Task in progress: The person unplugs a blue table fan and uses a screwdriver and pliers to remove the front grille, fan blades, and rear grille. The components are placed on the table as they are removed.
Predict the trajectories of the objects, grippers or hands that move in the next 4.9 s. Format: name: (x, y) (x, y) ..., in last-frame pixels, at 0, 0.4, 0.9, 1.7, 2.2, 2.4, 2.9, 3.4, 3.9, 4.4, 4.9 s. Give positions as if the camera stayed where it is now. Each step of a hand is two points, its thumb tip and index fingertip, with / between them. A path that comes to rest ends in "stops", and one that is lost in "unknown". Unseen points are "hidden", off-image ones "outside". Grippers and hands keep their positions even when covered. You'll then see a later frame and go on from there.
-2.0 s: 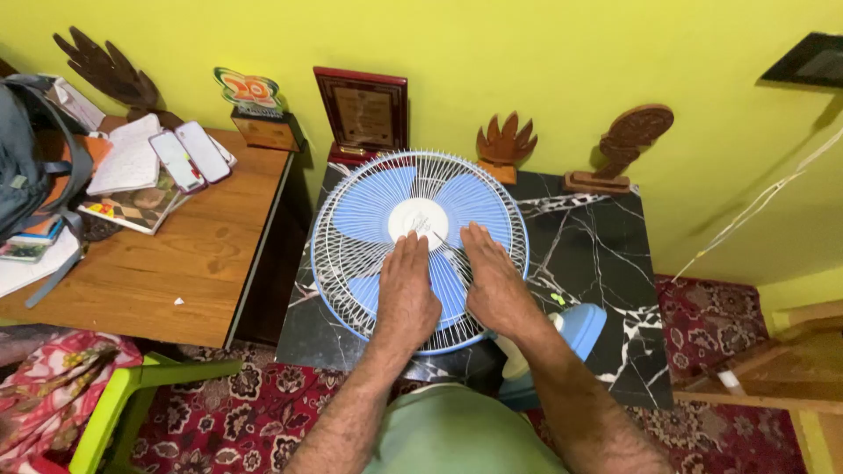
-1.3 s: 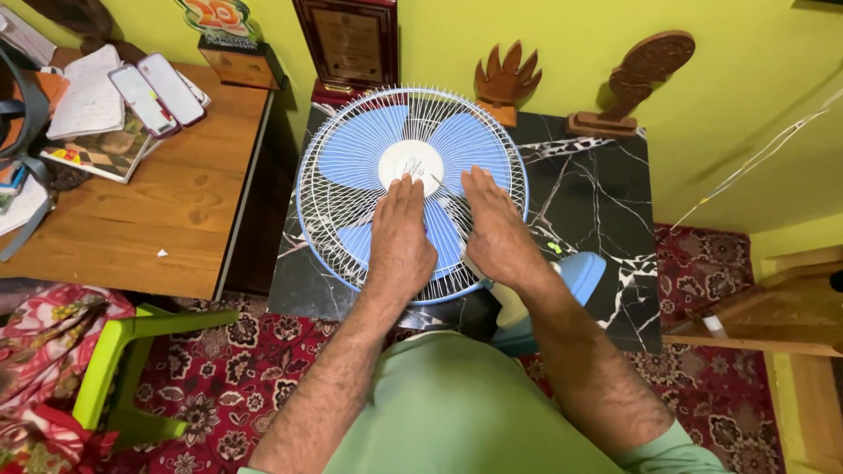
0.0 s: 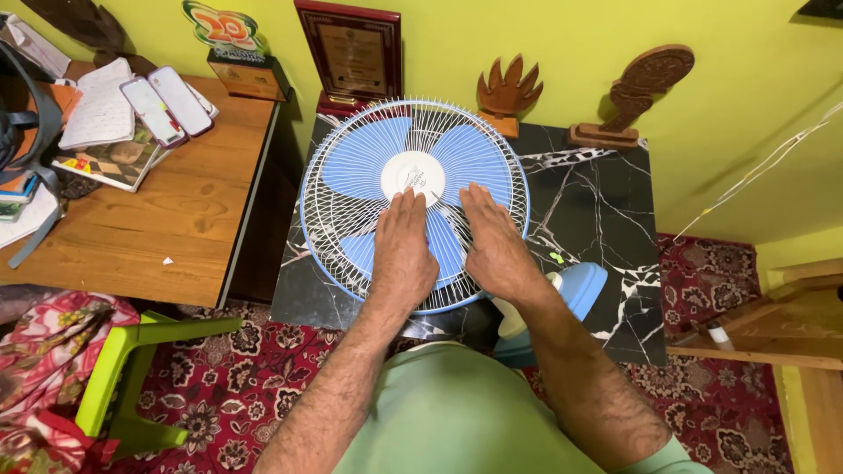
left hand: (412, 247)/(418, 197) (414, 247)/(418, 197) (412, 252)/(417, 199) (412, 251)/(417, 199) (413, 252)/(420, 200) (416, 251)/(424, 199) (469, 256)/(485, 226) (564, 269)/(585, 217) (610, 297)/(627, 246) (732, 323)/(765, 277) outside
right hand: (483, 246)/(467, 190) (483, 247)/(467, 191) (483, 249)/(467, 193) (483, 248)/(468, 193) (482, 249)/(465, 192) (483, 249)/(466, 192) (522, 245)/(512, 211) (613, 265)/(606, 219) (632, 295)/(639, 253) (769, 326)/(767, 282) outside

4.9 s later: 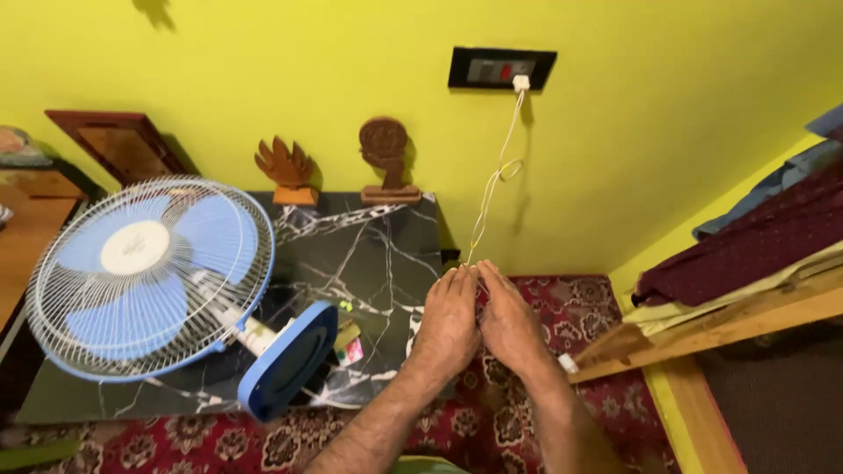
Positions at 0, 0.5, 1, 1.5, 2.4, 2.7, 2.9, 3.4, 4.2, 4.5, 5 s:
white power cord with plug: (504, 151) (504, 151) (504, 151) (504, 151) (507, 100) (489, 104) (458, 102) (350, 142) (333, 221) (374, 261) (399, 268)
green-handled screwdriver: hidden (526, 213) (554, 152) (548, 125) (542, 92) (531, 94) (505, 89) (426, 22) (379, 209) (397, 260) (425, 252)
purple-handled tool: hidden hidden hidden hidden hidden hidden hidden (382, 273) (325, 258) (346, 263) (373, 361)
left hand: (469, 315)/(471, 267) (505, 250)/(512, 210) (543, 190)/(546, 149) (539, 155)/(530, 117) (537, 133)/(521, 102) (528, 142)/(514, 106) (489, 171)/(471, 128) (396, 258)/(391, 270) (322, 248)/(334, 247) (348, 239)/(359, 244) (447, 339)/(467, 341)
right hand: (495, 303)/(486, 263) (530, 240)/(527, 221) (546, 162)/(544, 156) (538, 126)/(535, 119) (523, 91)/(513, 99) (510, 93)/(499, 102) (481, 84)/(472, 93) outside (366, 207)/(351, 215) (373, 274)/(364, 266) (401, 269)/(408, 282)

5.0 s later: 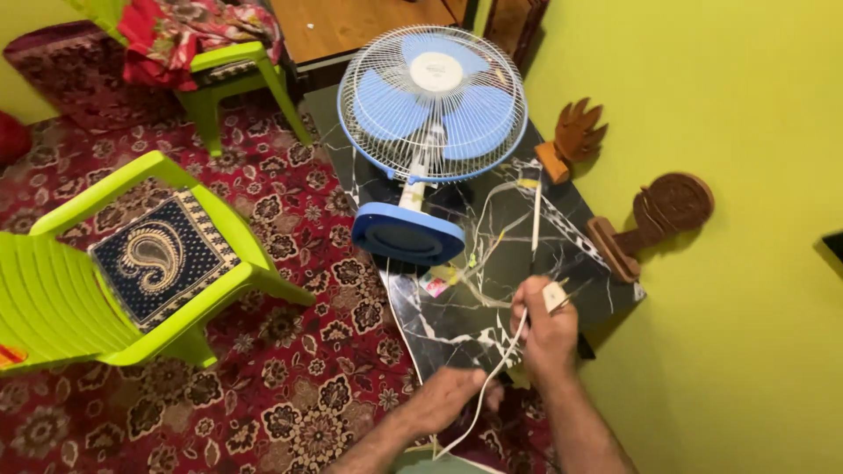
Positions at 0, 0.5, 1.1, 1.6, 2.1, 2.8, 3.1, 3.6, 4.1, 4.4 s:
blue table fan: (429, 125) (429, 125) (429, 125) (429, 125) (429, 125) (416, 110) (419, 110) (432, 124) (433, 132) (431, 137)
white power cord with plug: (533, 290) (570, 275) (534, 240) (503, 230) (508, 213) (546, 210) stops
green-handled screwdriver: (566, 300) (605, 278) hidden hidden hidden hidden (387, 154) (423, 163) (437, 172) (442, 180)
purple-handled tool: (425, 296) (359, 361) (489, 306) (469, 295) (449, 283) (316, 216) (332, 189) (364, 185) (370, 184) (366, 191)
left hand: (482, 369)/(492, 398) (377, 353)/(370, 385) (509, 269)/(506, 273) (496, 277)/(476, 291) (464, 285)/(449, 303) (338, 177)/(349, 190) (347, 157)/(352, 166) (376, 154)/(382, 167) (387, 160)/(394, 171) (378, 162)/(387, 176)
right hand: (532, 283)/(522, 298) (588, 245)/(571, 260) (503, 226)/(515, 233) (499, 223)/(506, 224) (478, 243)/(491, 218) (404, 187)/(417, 169) (382, 159)/(396, 148) (414, 168)/(420, 162) (434, 172)/(435, 171) (445, 181)/(450, 179)

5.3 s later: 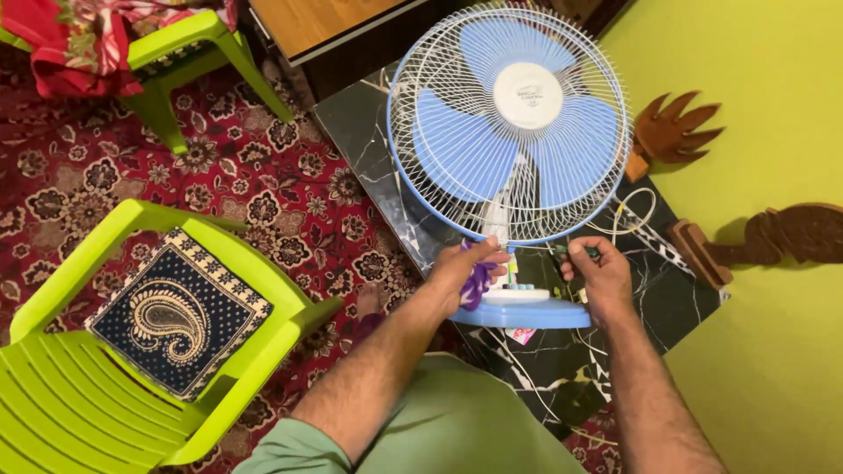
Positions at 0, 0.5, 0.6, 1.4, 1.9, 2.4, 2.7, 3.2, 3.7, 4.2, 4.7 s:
blue table fan: (508, 153) (491, 148) (491, 148) (495, 149) stops
right hand: (572, 246)/(571, 246) (570, 250)/(568, 251) (569, 250)/(566, 249) (577, 242)/(571, 247) (570, 252)/(570, 249) (575, 231)/(571, 236) (576, 225)/(571, 233) (576, 229)/(570, 236) (571, 232)/(565, 233) (576, 238)/(565, 244) (568, 251)/(572, 238)

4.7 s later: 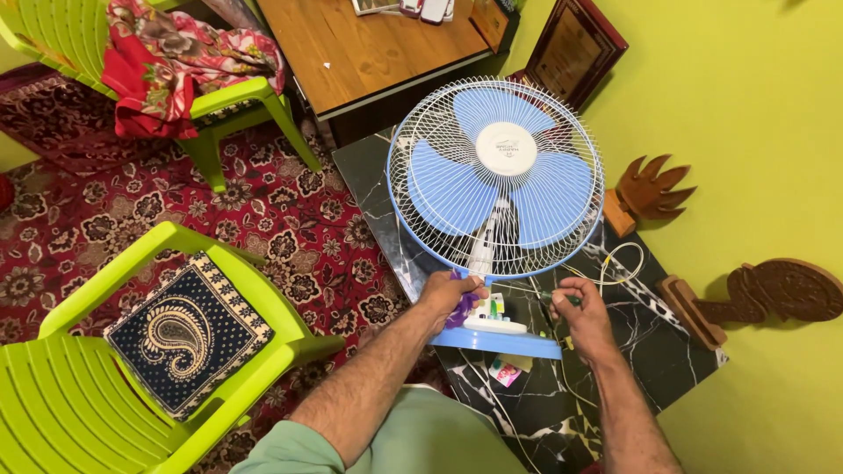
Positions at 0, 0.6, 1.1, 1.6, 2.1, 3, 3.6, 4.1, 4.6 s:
right hand: (554, 296)/(559, 283) (564, 277)/(556, 287) (556, 296)/(555, 296) (558, 272)/(549, 280) (553, 294)/(560, 284) (556, 298)/(556, 291) (561, 297)/(567, 280) (562, 288)/(565, 281) (570, 284)/(561, 284)

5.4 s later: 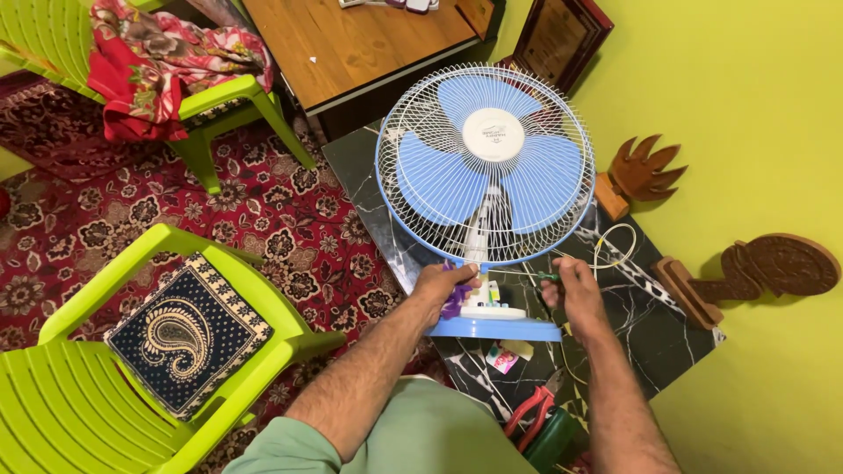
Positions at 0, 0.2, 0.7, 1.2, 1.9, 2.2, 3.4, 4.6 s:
right hand: (563, 263)/(554, 265) (557, 261)/(552, 266) (548, 276)/(549, 265) (559, 264)/(549, 270) (552, 278)/(557, 264) (559, 266)/(554, 268) stops

